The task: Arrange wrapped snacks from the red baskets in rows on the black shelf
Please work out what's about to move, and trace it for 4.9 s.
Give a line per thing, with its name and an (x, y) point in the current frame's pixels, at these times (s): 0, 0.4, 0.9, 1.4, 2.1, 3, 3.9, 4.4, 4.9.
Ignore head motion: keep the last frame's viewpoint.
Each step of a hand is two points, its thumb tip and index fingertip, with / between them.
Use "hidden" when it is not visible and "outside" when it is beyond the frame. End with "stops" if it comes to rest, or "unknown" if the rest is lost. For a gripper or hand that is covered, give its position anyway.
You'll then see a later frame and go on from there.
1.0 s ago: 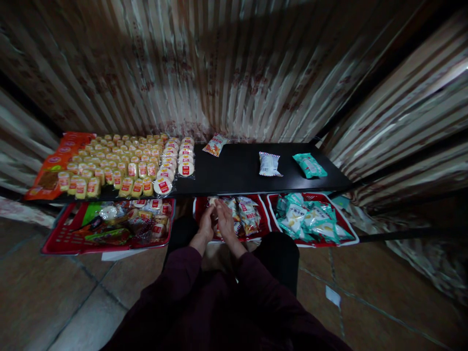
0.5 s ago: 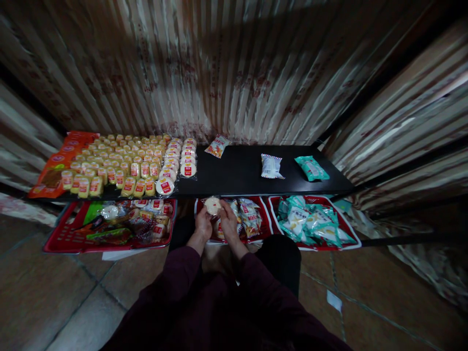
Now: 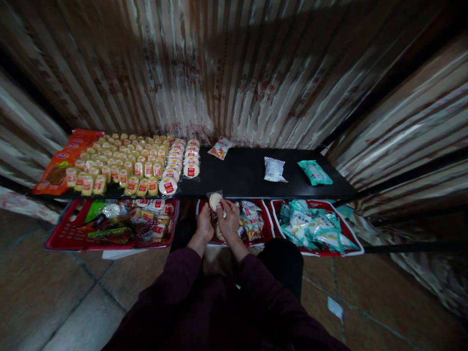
round white wrapped cake with red label: (216, 201) (215, 196) (209, 193) (198, 185) (192, 176) stops
left hand: (209, 202)/(214, 202) (214, 206)/(211, 197) (206, 202)/(203, 194) (195, 193)/(194, 185) (192, 186)/(193, 177) (191, 186)/(191, 177) (206, 208)/(211, 199) (216, 234)/(222, 228) (219, 231)/(222, 224)
right hand: (221, 207)/(220, 200) (218, 201)/(214, 195) (215, 197)/(214, 194) (205, 190)/(207, 182) (198, 181)/(199, 175) (198, 182)/(199, 175) (216, 201)/(211, 195) (231, 221)/(228, 216) (232, 225)/(231, 221)

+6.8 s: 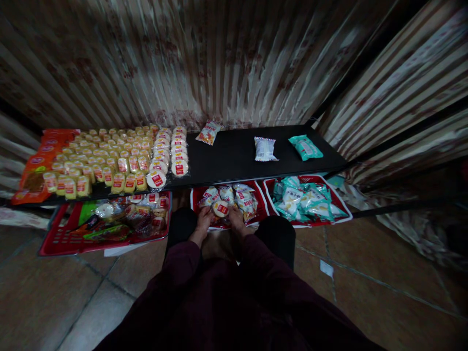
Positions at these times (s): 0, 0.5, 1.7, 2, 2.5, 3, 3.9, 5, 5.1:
round white wrapped cake with red label: (220, 208) (218, 208) (216, 207) (213, 205) (207, 205) (204, 203) (207, 197) (201, 192) (197, 189)
left hand: (214, 212)/(211, 207) (214, 212)/(212, 205) (212, 210)/(211, 204) (211, 203)/(209, 199) (204, 201)/(209, 201) (198, 200)/(204, 197) (208, 204)/(205, 195) (198, 199)/(194, 189) (193, 196)/(189, 186)
right hand: (227, 204)/(225, 207) (225, 209)/(227, 209) (224, 206)/(221, 204) (219, 204)/(217, 199) (211, 209)/(207, 202) (214, 207)/(209, 197) (210, 203)/(209, 195) (210, 195)/(209, 187) (207, 192)/(205, 183)

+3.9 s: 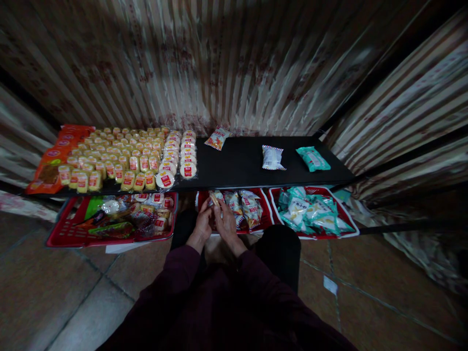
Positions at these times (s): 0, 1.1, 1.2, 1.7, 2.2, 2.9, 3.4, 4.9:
round white wrapped cake with red label: (214, 201) (208, 195) (205, 193) (190, 177) stops
left hand: (215, 207)/(211, 198) (205, 202)/(201, 192) (200, 199)/(197, 189) (187, 182)/(183, 172) (186, 181)/(184, 170) (188, 183)/(188, 172) (189, 182)/(188, 171) (191, 190)/(194, 177)
right hand: (217, 207)/(216, 199) (218, 198)/(216, 190) (214, 196)/(213, 187) (197, 182)/(198, 172) (194, 180)/(196, 170) (194, 178)/(195, 169) (195, 180)/(198, 168) (216, 206)/(213, 198)

